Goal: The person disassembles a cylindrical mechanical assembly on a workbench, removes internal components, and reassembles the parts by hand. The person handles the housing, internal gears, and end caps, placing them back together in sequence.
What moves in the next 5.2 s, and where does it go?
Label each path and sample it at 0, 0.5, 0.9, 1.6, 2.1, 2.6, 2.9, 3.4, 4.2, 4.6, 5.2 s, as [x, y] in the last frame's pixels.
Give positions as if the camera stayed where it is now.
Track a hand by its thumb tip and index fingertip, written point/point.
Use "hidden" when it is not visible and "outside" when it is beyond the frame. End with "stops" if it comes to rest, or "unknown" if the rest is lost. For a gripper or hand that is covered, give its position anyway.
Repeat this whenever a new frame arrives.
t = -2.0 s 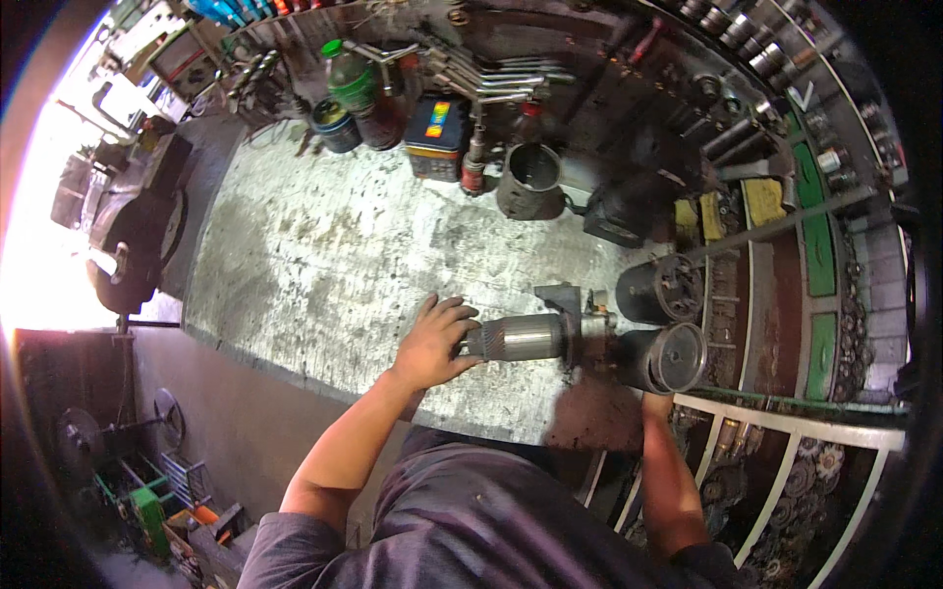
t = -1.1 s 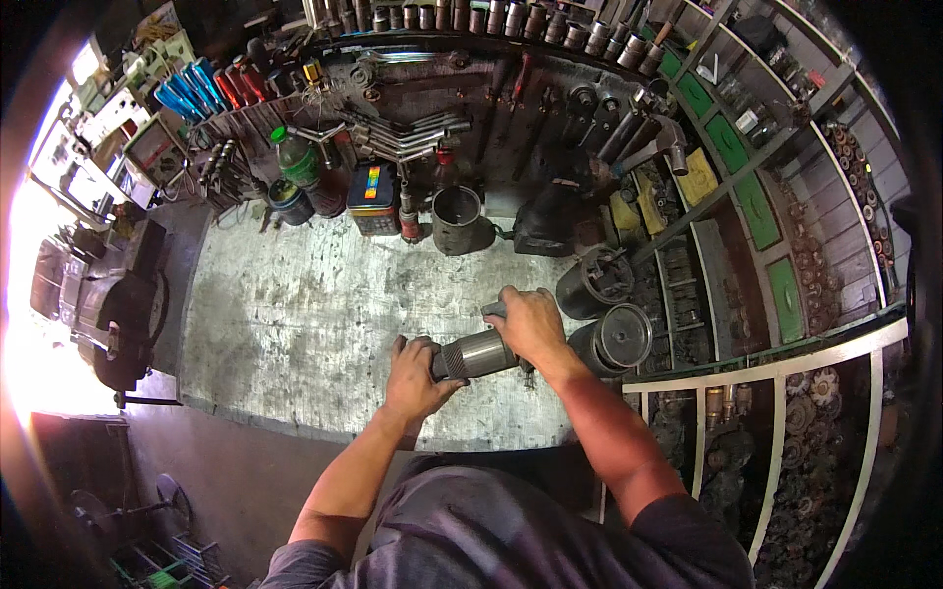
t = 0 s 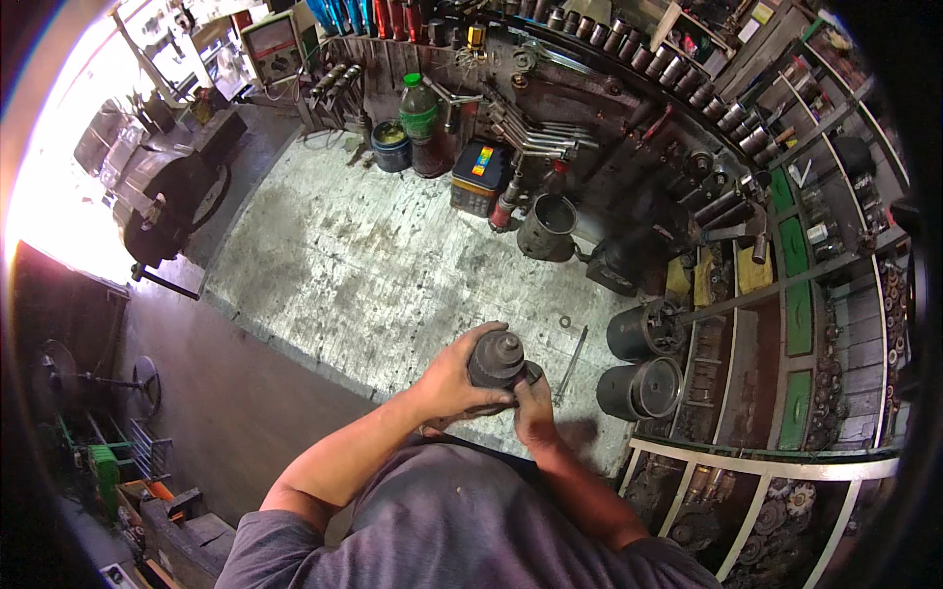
starter motor armature with drive housing: [495, 371] [534, 396] [529, 410] [534, 411] [517, 327] stops
left hand: [505, 397]/[496, 325] [533, 424]/[539, 364] [528, 429]/[534, 376] [533, 428]/[540, 375] [533, 338]/[499, 295] [539, 326]/[503, 293] stops
right hand: [517, 377]/[516, 357] [538, 416]/[553, 374] [533, 427]/[555, 397] [549, 432]/[564, 394] [542, 320]/[548, 290] [534, 389]/[542, 349] [531, 438]/[530, 416] [531, 427]/[531, 415] stops

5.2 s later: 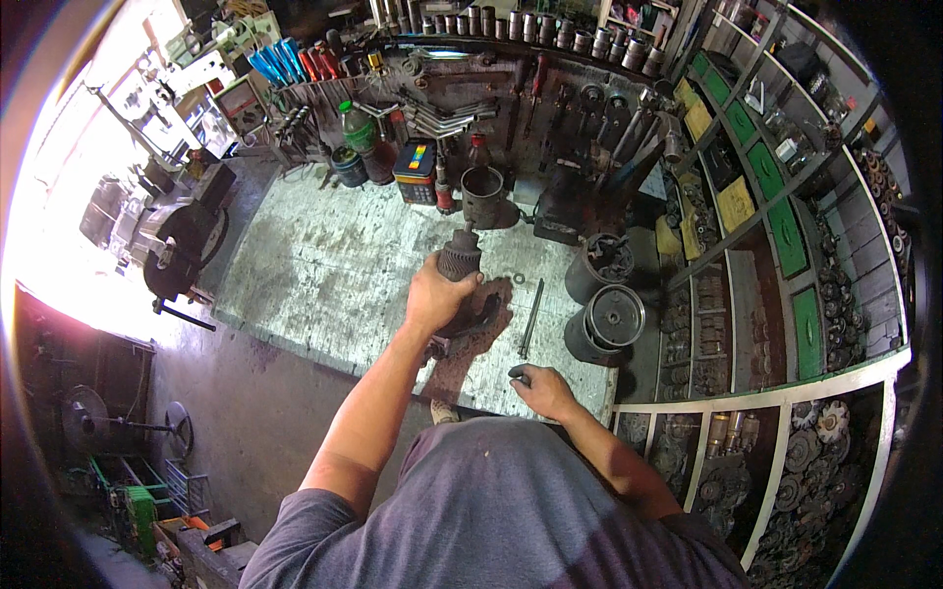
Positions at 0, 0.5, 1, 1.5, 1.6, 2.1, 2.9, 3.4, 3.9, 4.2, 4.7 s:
starter motor armature with drive housing: [461, 280] [459, 279] [460, 279] [454, 278] [453, 278] [453, 278] [450, 283] [449, 281] [445, 294] stops
round metal end cap: [616, 317] [616, 317] [616, 317] [616, 317] [616, 317] [616, 317] [616, 317] [616, 317] [616, 316] [619, 308] [624, 284]
left hand: [478, 278]/[448, 262] [478, 278]/[446, 261] [476, 277]/[447, 262] [473, 278]/[445, 264] [473, 278]/[445, 263] [470, 278]/[443, 263] [468, 285]/[440, 267] [468, 282]/[443, 265] [407, 260]/[440, 262] [409, 266]/[443, 263] [466, 294]/[439, 269]

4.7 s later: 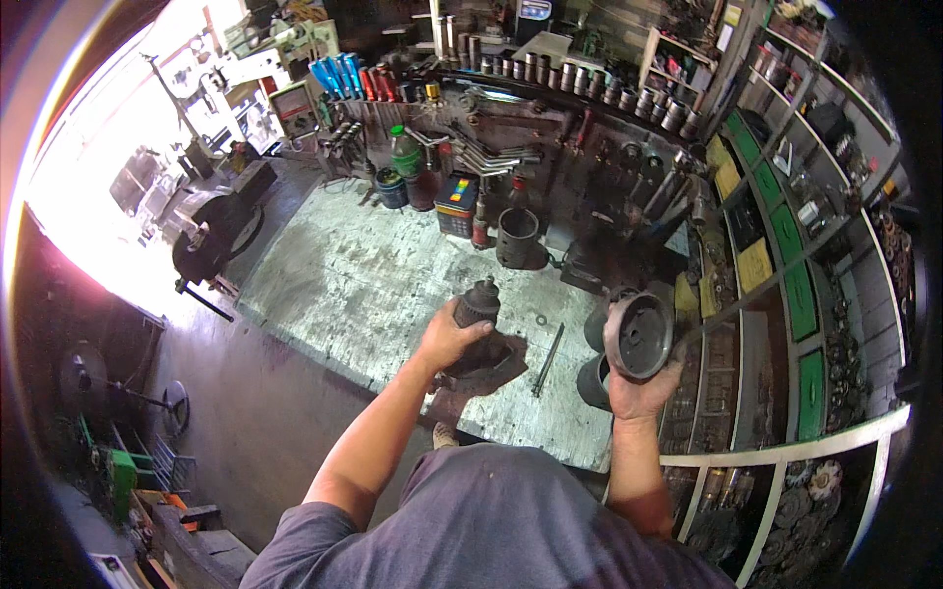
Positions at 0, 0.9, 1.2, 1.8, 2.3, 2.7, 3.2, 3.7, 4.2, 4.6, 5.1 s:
starter motor armature with drive housing: [473, 327] [476, 323] [473, 327] [457, 335] [443, 317] [483, 343] [483, 326] [479, 334] stops
round metal end cap: [641, 336] [530, 275] [549, 290] [522, 319] [539, 277] [491, 293] [508, 277] [493, 290] stops
left hand: [490, 328]/[466, 301] [491, 329]/[468, 304] [488, 332]/[468, 305] [469, 340]/[459, 314] [454, 318]/[446, 304] [497, 337]/[480, 310] [494, 330]/[475, 300] stops
right hand: [675, 341]/[648, 306] [558, 250]/[523, 245] [578, 272]/[548, 266] [515, 330]/[532, 296] [568, 259]/[532, 255] [482, 319]/[495, 266] [488, 306]/[510, 259] [478, 318]/[502, 262] stops

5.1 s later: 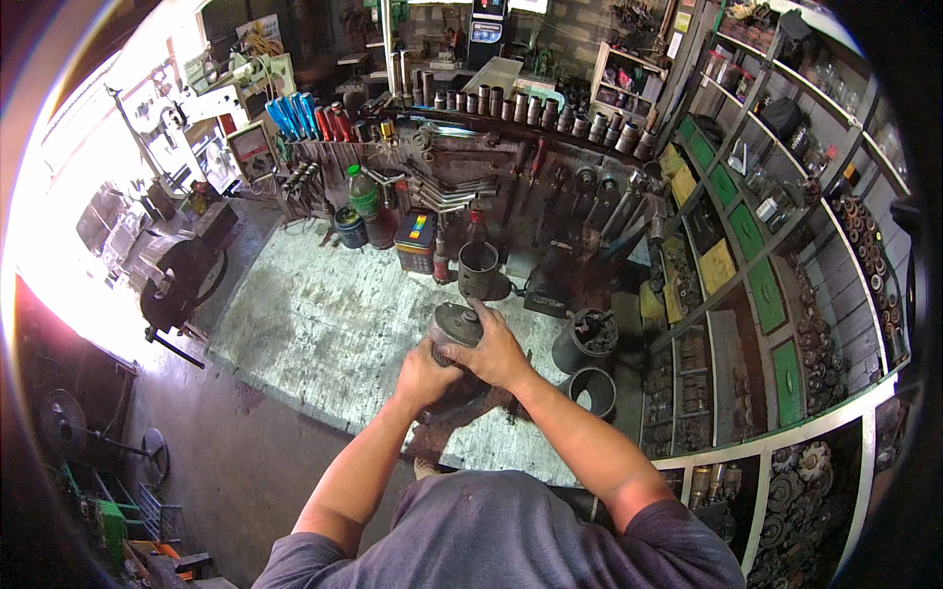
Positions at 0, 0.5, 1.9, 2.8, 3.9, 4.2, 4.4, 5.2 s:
round metal end cap: [457, 325] [456, 327] [459, 324] [557, 330] [568, 354] [560, 351] [535, 342] [471, 314]
right hand: [441, 354]/[473, 297] [449, 359]/[470, 307] [447, 353]/[459, 305] [610, 323]/[546, 309] [628, 350]/[551, 328] [616, 345]/[546, 326] [568, 340]/[535, 317] [462, 343]/[473, 292]

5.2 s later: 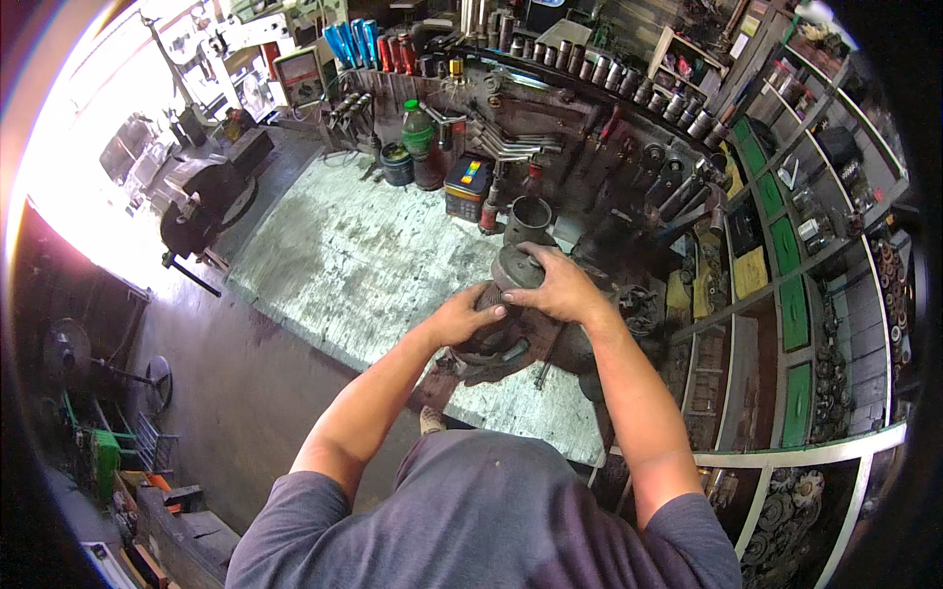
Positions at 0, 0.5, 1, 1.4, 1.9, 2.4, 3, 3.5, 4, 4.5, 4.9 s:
round metal end cap: [519, 269] [511, 277] [508, 279] [507, 279] [522, 269] [527, 269] [561, 328] [550, 389] stops
left hand: [505, 311]/[496, 289] [500, 319]/[488, 288] [498, 319]/[489, 291] [499, 325]/[487, 290] [492, 355]/[474, 310] [496, 351]/[476, 306] [492, 351]/[470, 302] [481, 354]/[463, 305] [484, 357]/[460, 297] [484, 359]/[461, 299] [483, 358]/[464, 306]
right hand: [507, 298]/[522, 247] [501, 311]/[513, 258] [500, 312]/[510, 260] [500, 311]/[512, 260] [515, 292]/[524, 258] [519, 287]/[527, 257] [545, 347]/[582, 301] [519, 382]/[549, 336] [495, 307]/[541, 262] [499, 311]/[536, 277] [548, 300]/[551, 289]

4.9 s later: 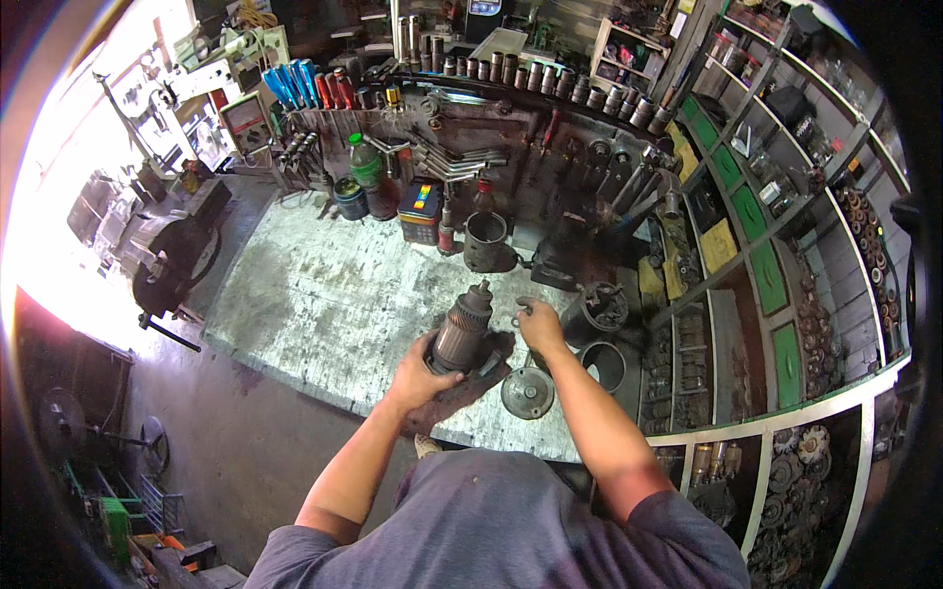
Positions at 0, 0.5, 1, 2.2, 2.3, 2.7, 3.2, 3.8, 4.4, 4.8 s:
starter motor armature with drive housing: [461, 337] [461, 336] [456, 338] [452, 334] [451, 333] [457, 327] [492, 321] stops
round metal end cap: [528, 392] [528, 392] [528, 392] [521, 393] [521, 392] [582, 370] [541, 396] [514, 402] [518, 396] [524, 393]
small metal washer: [516, 322] [516, 324] [583, 330] [555, 335] stops
left hand: [461, 378]/[434, 330] [461, 376]/[433, 333] [454, 378]/[430, 335] [449, 374]/[426, 334] [449, 373]/[426, 334] [456, 367]/[433, 331] [486, 352]/[464, 327] [496, 345]/[464, 315] [496, 352]/[465, 310] [481, 341]/[463, 303]
right hand: [517, 310]/[519, 299] [519, 322]/[516, 321] [577, 331]/[578, 327] [511, 419]/[512, 365] [510, 421]/[513, 364] [563, 394]/[593, 341] [526, 422]/[550, 368] [499, 428]/[514, 379] [506, 421]/[518, 380] [539, 441]/[552, 410]

